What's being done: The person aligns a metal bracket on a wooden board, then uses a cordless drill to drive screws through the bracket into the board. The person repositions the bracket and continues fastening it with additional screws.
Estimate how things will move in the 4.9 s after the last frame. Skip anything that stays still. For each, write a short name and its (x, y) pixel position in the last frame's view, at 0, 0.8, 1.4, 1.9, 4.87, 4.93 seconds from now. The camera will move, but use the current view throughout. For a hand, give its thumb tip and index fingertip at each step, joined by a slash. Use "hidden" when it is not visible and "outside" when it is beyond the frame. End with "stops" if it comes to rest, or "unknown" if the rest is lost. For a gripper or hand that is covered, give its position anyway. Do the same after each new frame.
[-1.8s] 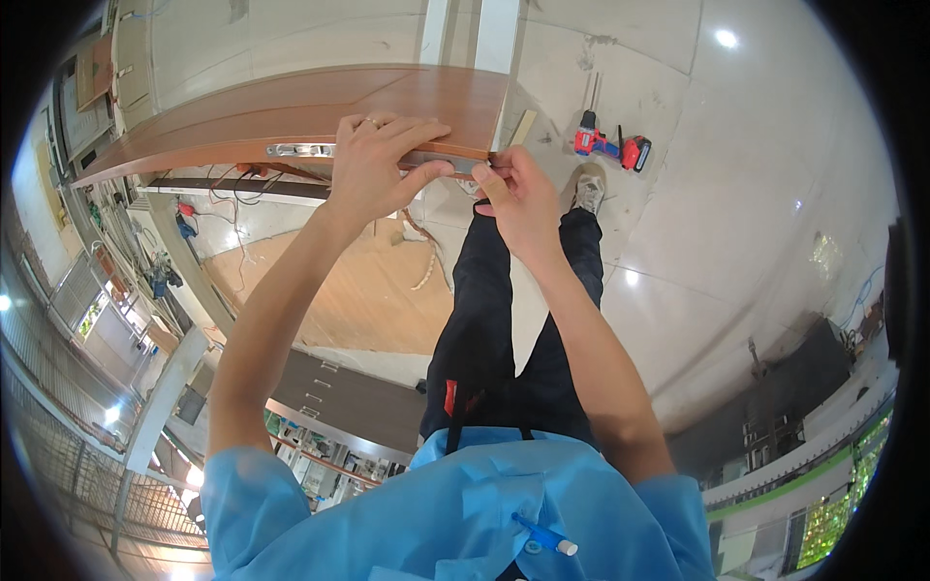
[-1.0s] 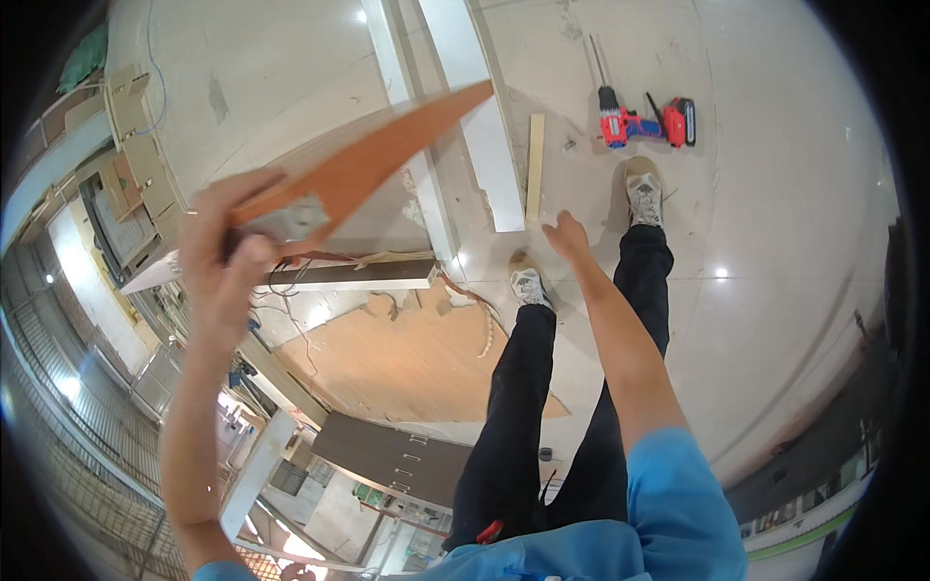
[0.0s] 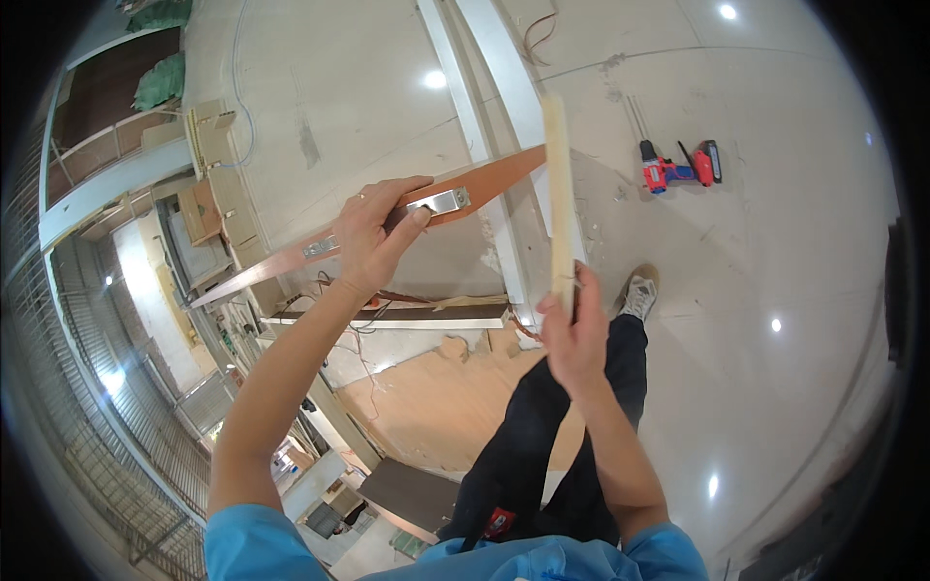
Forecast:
pale wooden stick: (559, 211) (393, 196) (440, 190) (432, 191) (477, 208) (483, 204)
long metal bolt bracket: (421, 208) (442, 194) (421, 197) (413, 198) (370, 228) (370, 228)
left hand: (427, 214)/(422, 184) (432, 206)/(429, 183) (429, 203)/(424, 178) (431, 202)/(426, 174) (341, 248)/(329, 229) (343, 247)/(332, 227)
right hand: (556, 292)/(559, 269) (462, 316)/(465, 257) (469, 308)/(475, 252) (469, 309)/(478, 252) (545, 295)/(564, 259) (550, 294)/(569, 259)

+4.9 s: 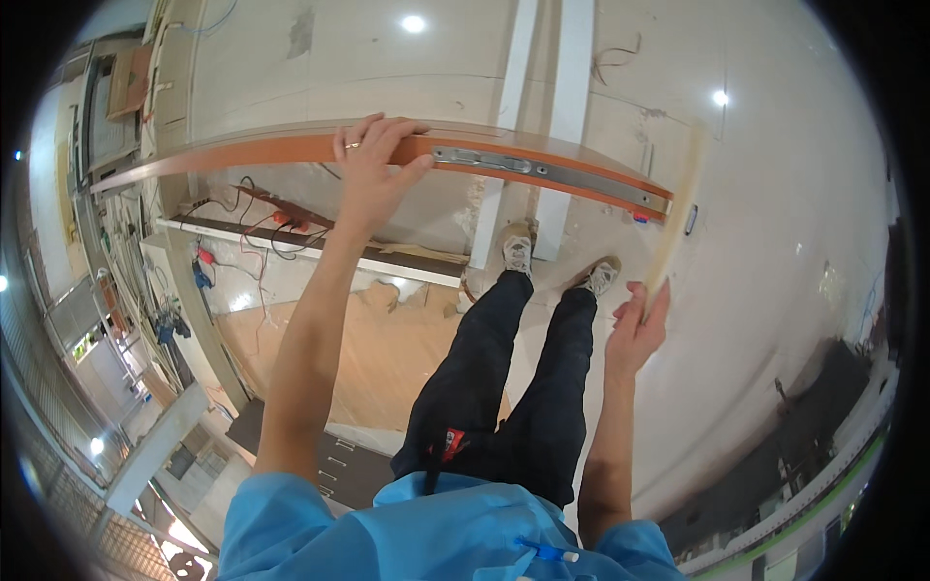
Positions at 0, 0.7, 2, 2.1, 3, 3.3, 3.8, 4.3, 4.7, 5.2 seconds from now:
pale wooden stick: (677, 221) (641, 265) (566, 206) (566, 206) (566, 206) (566, 206) (566, 206) (566, 206) (566, 206) hidden
red cordless drill: hidden hidden (647, 214) (647, 214) (692, 356) (669, 362) (662, 369) (704, 389) (690, 427) (662, 425)
small screw: hidden hidden hidden hidden hidden (589, 205) (602, 241) (621, 303) (557, 250) (474, 208)
left hand: (426, 162)/(415, 132) (433, 156)/(420, 131) (607, 203)/(595, 204) (608, 202)/(596, 203) (604, 198)/(597, 197) (589, 204)/(586, 201) (585, 218)/(584, 215) (616, 312)/(618, 306) (543, 277)/(544, 249) (456, 209)/(472, 205)
right hand: (638, 288)/(653, 267) (624, 296)/(616, 294) (650, 217)/(655, 199) (650, 220)/(654, 199) (667, 352)/(672, 350) (648, 365)/(653, 362) (644, 372)/(650, 367) (686, 401)/(692, 380) (663, 445)/(672, 419) (596, 443)/(620, 419)

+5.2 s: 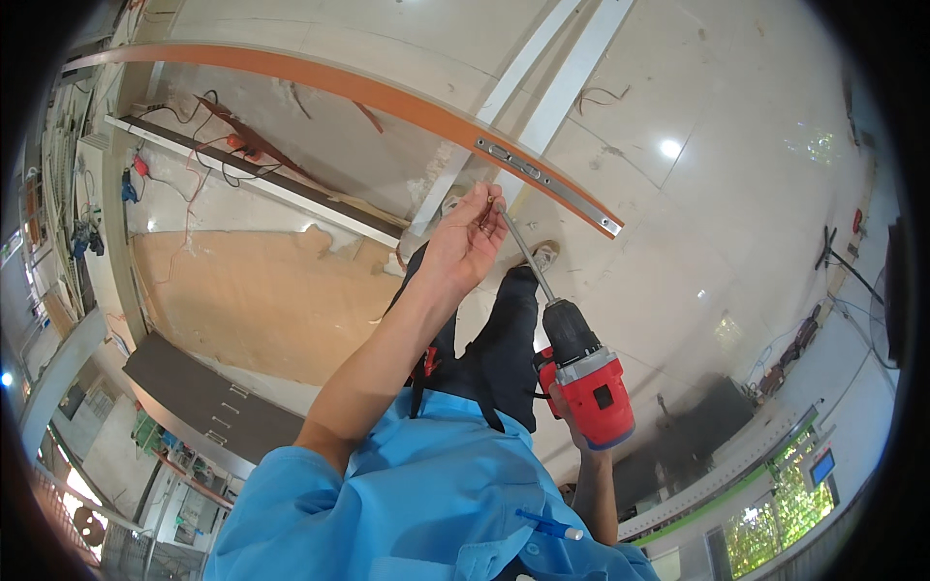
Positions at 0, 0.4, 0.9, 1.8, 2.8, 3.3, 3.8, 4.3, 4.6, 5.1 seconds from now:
red cordless drill: (586, 385) (587, 381) (573, 331) (604, 269) (632, 269) (626, 258) (619, 247) (617, 243) (626, 252) (644, 258)
small screw: (490, 190) (485, 180) (495, 160) (482, 148) (493, 152) (483, 147) (472, 145) (473, 145) (478, 145) (493, 149)
left hand: (477, 187)/(488, 187) (488, 184)/(498, 187) (495, 162)/(505, 165) (501, 175)/(536, 186) (541, 174)/(592, 203) (540, 168)/(593, 198) (540, 163)/(588, 190) stops
right hand: (540, 390)/(559, 373) (554, 388)/(569, 368) (551, 353)/(570, 314) (579, 308)/(595, 267) (604, 324)/(614, 284) (599, 308)/(614, 266) (579, 303)/(613, 258) (586, 304)/(608, 264) (584, 299)/(593, 266) (608, 328)/(627, 268)

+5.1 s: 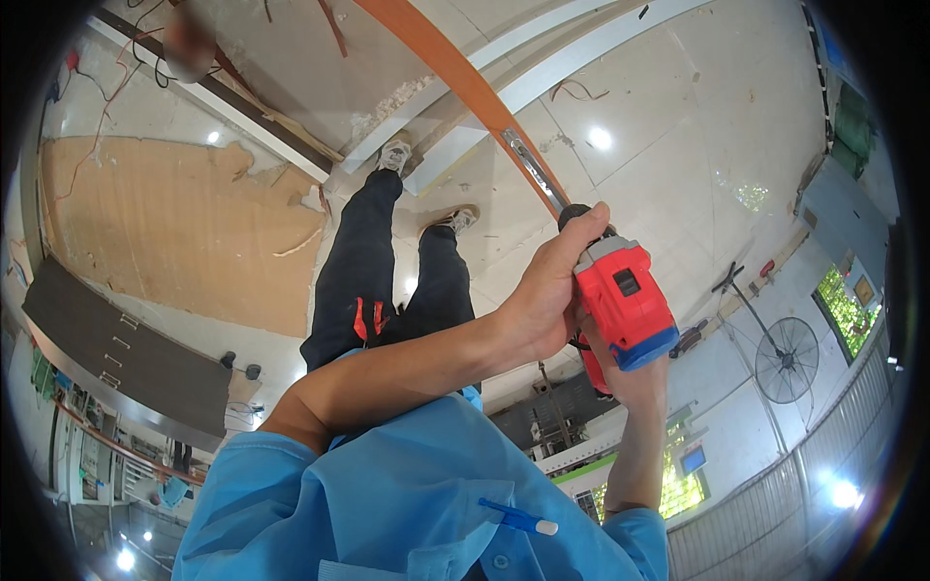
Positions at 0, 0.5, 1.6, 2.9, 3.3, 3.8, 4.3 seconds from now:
left hand: (594, 203)/(615, 238) (501, 134)/(523, 138) (545, 227)/(617, 241) (581, 235)/(622, 242) (577, 240)/(628, 238) (566, 231)/(623, 229) (559, 225)/(617, 219)
right hand: (577, 339)/(601, 292) (587, 312)/(601, 299) (597, 314)/(607, 302) (604, 326)/(618, 301) (596, 317)/(605, 300) (603, 309)/(609, 286) (602, 304)/(609, 255)

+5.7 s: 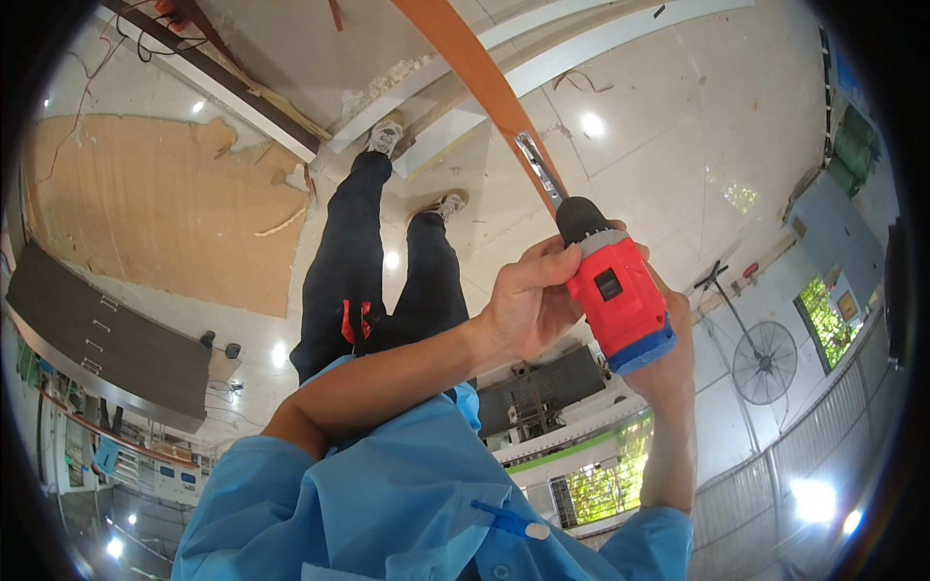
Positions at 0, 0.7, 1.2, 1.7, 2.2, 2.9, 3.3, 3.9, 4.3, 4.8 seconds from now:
red cordless drill: (613, 288) (608, 277) (598, 271) (549, 341) (459, 311) (447, 330) (468, 364) (471, 385) (480, 400) (524, 382)
small screw: hidden hidden hidden hidden hidden hidden (513, 259) (528, 263) (533, 261) (547, 203)
left hand: (568, 238)/(619, 228) (563, 228)/(618, 219) (559, 225)/(612, 221) (510, 313)/(501, 301) (450, 208)/(446, 201) (477, 227)/(471, 222) (517, 253)/(515, 257) (524, 264)/(528, 269) (531, 274)/(531, 275) (545, 214)/(552, 217)
right hand: (594, 316)/(611, 256) (606, 301)/(610, 259) (599, 306)/(613, 248) (527, 354)/(535, 345) (457, 313)/(461, 309) (441, 321)/(438, 320) (459, 352)/(460, 350) (447, 378)/(459, 368) (460, 386)/(473, 374) (514, 375)/(519, 363)

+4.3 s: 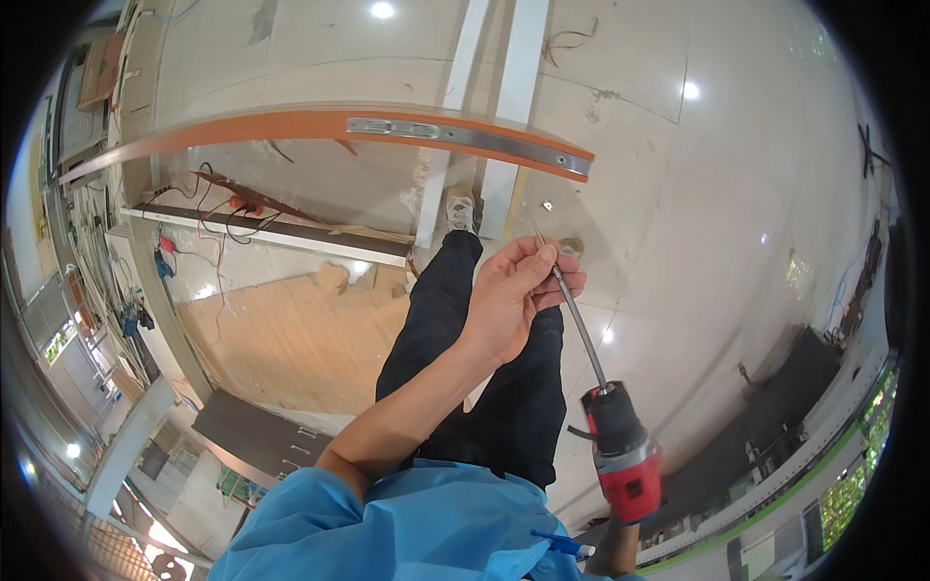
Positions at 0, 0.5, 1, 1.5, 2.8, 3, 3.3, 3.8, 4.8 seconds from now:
red cordless drill: (623, 458) (625, 417) (639, 390) (603, 330) (624, 318) (623, 316) (609, 319) (599, 303) (585, 257)
small screw: (538, 231) (474, 153) (477, 146) (490, 145) (446, 138) (446, 138) (445, 138) (441, 136) (441, 117)
left hand: (543, 248)/(556, 251) (479, 166)/(500, 163) (479, 156)/(501, 153) (484, 148)/(512, 143) (422, 221)/(606, 197) (432, 218)/(598, 182) (418, 229)/(595, 196) (406, 216)/(579, 179) (409, 186)/(574, 152)
right hand: (590, 444)/(608, 424) (603, 409)/(613, 389) (602, 404)/(626, 365) (571, 356)/(585, 287) (583, 357)/(605, 273) (581, 349)/(602, 267) (575, 332)/(590, 255) (570, 325)/(584, 243) (570, 273)/(570, 195)

